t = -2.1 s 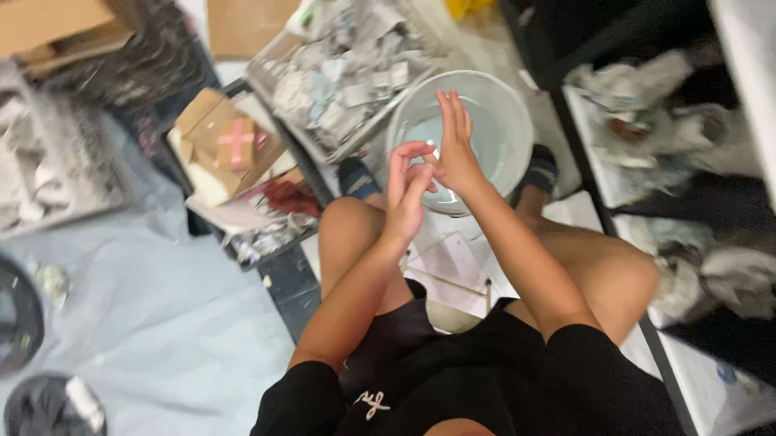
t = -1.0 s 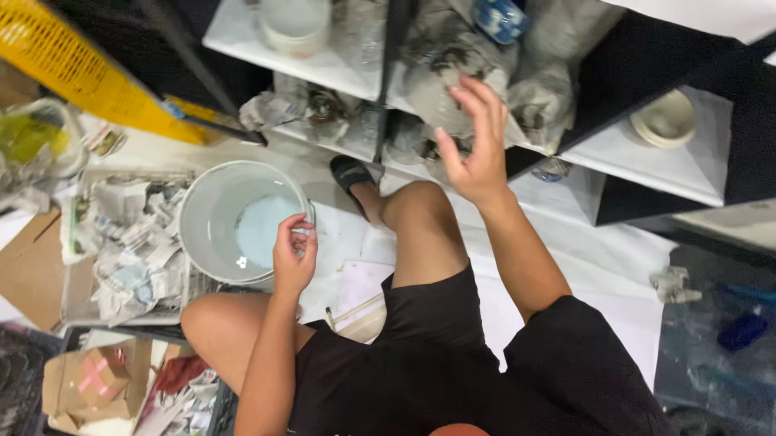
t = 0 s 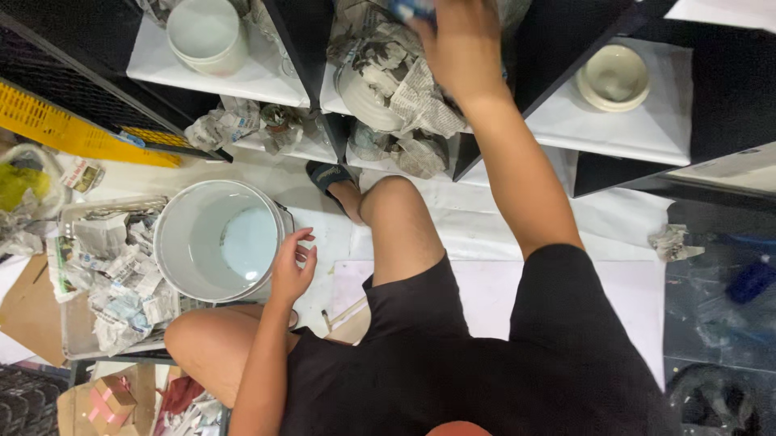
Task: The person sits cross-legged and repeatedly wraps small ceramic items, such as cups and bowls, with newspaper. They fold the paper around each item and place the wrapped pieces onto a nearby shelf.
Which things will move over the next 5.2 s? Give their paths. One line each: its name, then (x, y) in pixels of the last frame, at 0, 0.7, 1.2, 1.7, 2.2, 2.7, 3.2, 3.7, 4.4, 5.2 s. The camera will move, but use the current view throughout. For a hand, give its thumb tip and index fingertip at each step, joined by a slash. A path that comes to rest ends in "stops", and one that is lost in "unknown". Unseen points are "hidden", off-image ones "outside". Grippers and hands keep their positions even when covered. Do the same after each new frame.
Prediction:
blue and white patterned cup: (413, 10) (574, 74) (577, 70) (615, 76) stops
blue cup with white characters: hidden hidden hidden hidden hidden hidden hidden hidden (303, 201) (306, 227)
small newspaper sheet with blue headline: (448, 94) (448, 94) (448, 94) (448, 94) (457, 78) (426, 119) (246, 243) (220, 263) (257, 223) (316, 222)
left hand: (315, 250)/(309, 228) (439, 261)/(452, 254) (426, 266)/(434, 263) (417, 263)/(425, 254) (416, 265)/(423, 258) (389, 264)/(394, 252) (280, 249)/(267, 238) (265, 262)/(249, 256) (278, 259)/(267, 253) (283, 249)/(272, 242)
right hand: (423, 36)/(428, 8) (540, 104)/(553, 86) (544, 102)/(556, 80) (436, 122)/(459, 73) (453, 101)/(469, 38) (424, 144)/(464, 79) (300, 202)/(272, 197) (266, 224)/(254, 229) (303, 191)/(287, 198) (328, 194)/(316, 206)

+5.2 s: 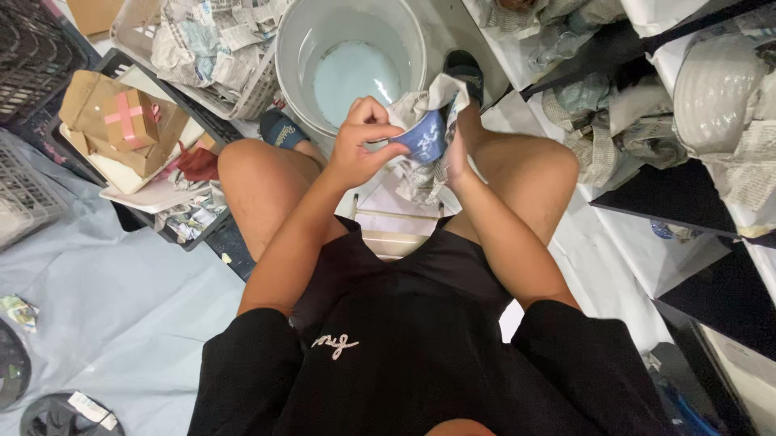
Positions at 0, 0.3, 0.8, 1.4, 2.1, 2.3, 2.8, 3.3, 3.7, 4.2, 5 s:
blue cup with white characters: (422, 136) (413, 177) (421, 180) (438, 176) outside outside outside outside hidden hidden hidden
small newspaper sheet with blue headline: (434, 139) (459, 139) (395, 86) (395, 131) (594, 281) (608, 319) (611, 306) (514, 202) (416, 123) (385, 157) (397, 121)
left hand: (409, 153)/(404, 135) (387, 180)/(397, 169) (406, 183)/(410, 172) (416, 166)/(416, 144) (515, 280)/(531, 275) (524, 308)/(543, 307) (523, 291)/(541, 292) (462, 200)/(462, 191) (381, 130)/(380, 115) (337, 127)/(300, 94) (361, 137)/(361, 127)
right hand: (450, 113)/(424, 112) (456, 96)/(442, 108) (456, 103)/(457, 100) (428, 194)/(445, 156) (738, 210)/(767, 218) (768, 198)/outside (768, 203)/outside (507, 199)/(484, 167) (440, 135)/(433, 114) (429, 133)/(424, 111) (457, 112)/(455, 100)

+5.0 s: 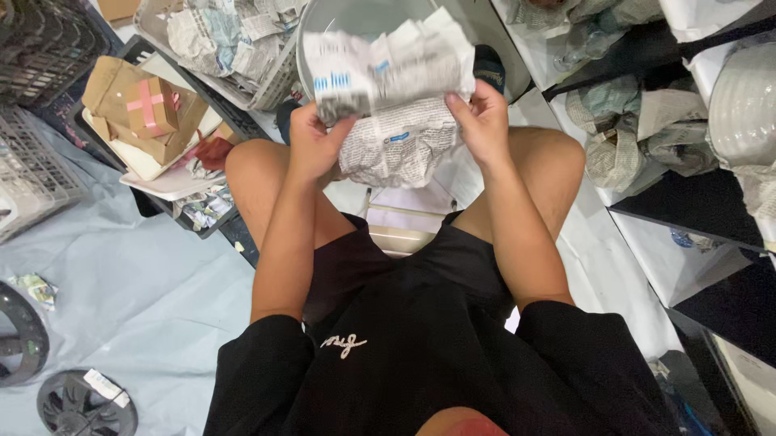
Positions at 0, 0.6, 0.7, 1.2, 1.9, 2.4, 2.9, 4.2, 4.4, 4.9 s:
small newspaper sheet with blue headline: (388, 103) (405, 133) (402, 133) (390, 119) (422, 116) (418, 124) (394, 106) (403, 135) (407, 140) (406, 154)
left hand: (354, 120)/(354, 110) (345, 122)/(349, 131) (342, 121)/(347, 131) (354, 121)/(358, 103) (373, 121)/(371, 115) (399, 143)/(398, 135) (371, 109)/(372, 95) (383, 125)/(380, 117) (382, 129)/(375, 124) (401, 134)/(398, 128)
right hand: (450, 100)/(449, 88) (464, 89)/(467, 72) (477, 80)/(473, 54) (432, 113)/(438, 79) (478, 83)/(472, 81) (448, 113)/(459, 81) (424, 116)/(420, 113) (415, 133)/(436, 82) (423, 119)/(432, 92) (419, 118)/(416, 113)

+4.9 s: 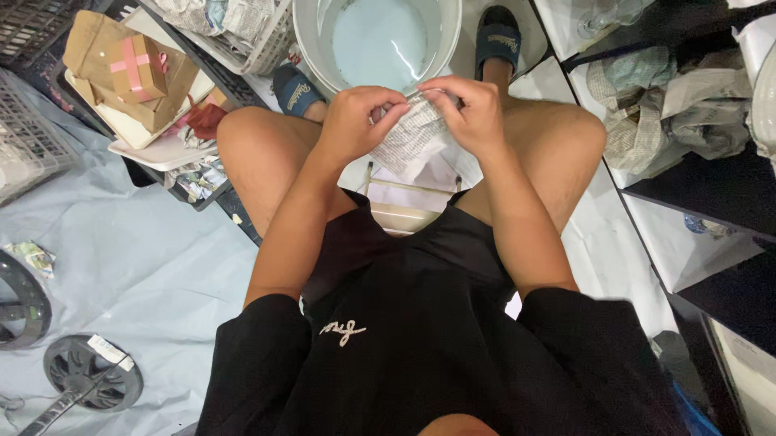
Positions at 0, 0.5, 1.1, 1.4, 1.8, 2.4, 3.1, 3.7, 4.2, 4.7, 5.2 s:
small newspaper sheet with blue headline: (412, 131) (429, 126) (417, 126) (408, 90) (416, 83) (414, 110) (427, 109) (414, 90) (411, 101) stops
left hand: (407, 108)/(404, 101) (408, 122)/(403, 117) (414, 123)/(411, 115) (402, 98)/(400, 89) (383, 94)/(387, 87) (372, 92)/(386, 85) (407, 115)/(404, 109) (400, 98)/(401, 84) (383, 98)/(402, 94) (401, 97)/(400, 85) (405, 103)/(405, 102)
right hand: (428, 91)/(424, 85) (448, 76)/(442, 75) (436, 79)/(445, 64) (420, 108)/(428, 74) (440, 88)/(434, 73) (453, 89)/(438, 100) (445, 81)/(446, 72) (429, 96)/(429, 84) (437, 91)/(428, 71) (423, 100)/(418, 85) (430, 86)/(419, 82)

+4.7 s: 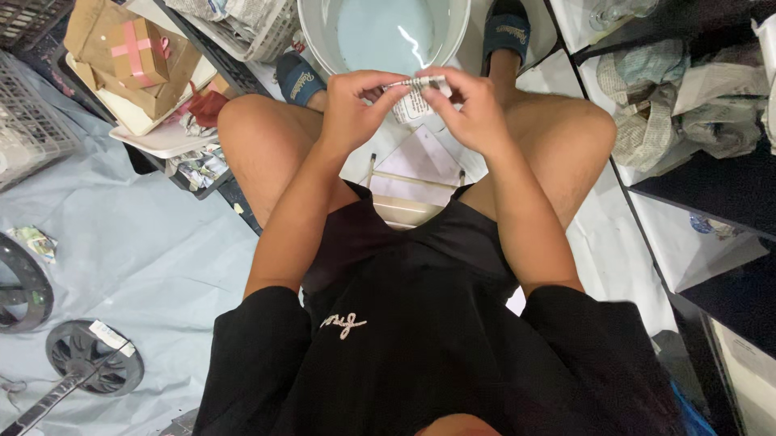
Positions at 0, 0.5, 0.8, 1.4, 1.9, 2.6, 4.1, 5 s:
small newspaper sheet with blue headline: (415, 97) (417, 91) (419, 91) (473, 29) outside outside hidden hidden
large white bowl with blue motif: hidden hidden hidden hidden hidden outside (752, 151) (556, 170)
large crumpled newspaper sheet: hidden hidden hidden hidden hidden outside outside (558, 161)
left hand: (406, 88)/(405, 76) (409, 94)/(410, 93) (404, 89)/(408, 82) (310, 62)/(316, 31) (295, 60)/(283, 28) (433, 92)/(432, 48) (452, 158)/(472, 125) (438, 174)/(464, 133)
right hand: (428, 92)/(423, 76) (436, 78)/(424, 73) (437, 80)/(425, 70) (430, 29)/(462, 9) (316, 28)/outside (530, 69)/(564, 10) (692, 159)/outside (592, 219)/(576, 179)

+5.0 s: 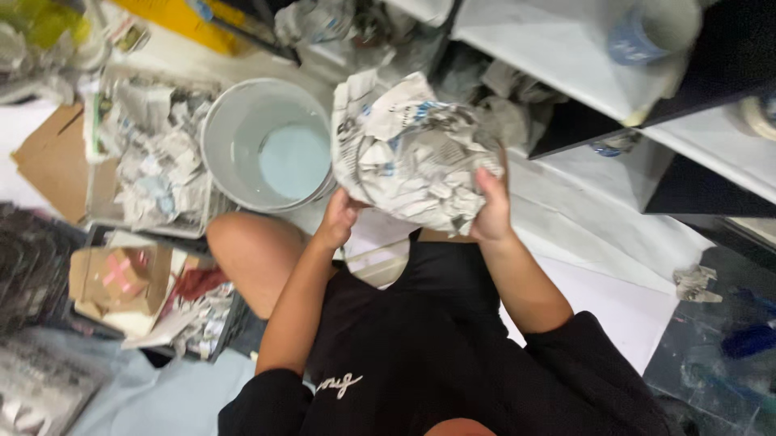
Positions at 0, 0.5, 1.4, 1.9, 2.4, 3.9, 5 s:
large white bowl with blue motif: (424, 157) (363, 159) (376, 158) (377, 158) (366, 159) outside outside
large crumpled newspaper sheet: (412, 151) (349, 157) (361, 156) (364, 156) (419, 116) (397, 182) (385, 163)
left hand: (357, 212)/(366, 177) (343, 193)/(343, 174) (339, 181)/(349, 161) (333, 183)/(346, 164) (313, 188)/(337, 164) (399, 203)/(405, 188) (380, 192)/(391, 170)
right hand: (480, 172)/(454, 154) (423, 161)/(424, 153) (403, 162)/(404, 159) (396, 198)/(385, 182) (488, 129)/(485, 130) (551, 26)/outside (427, 169)/(432, 88)

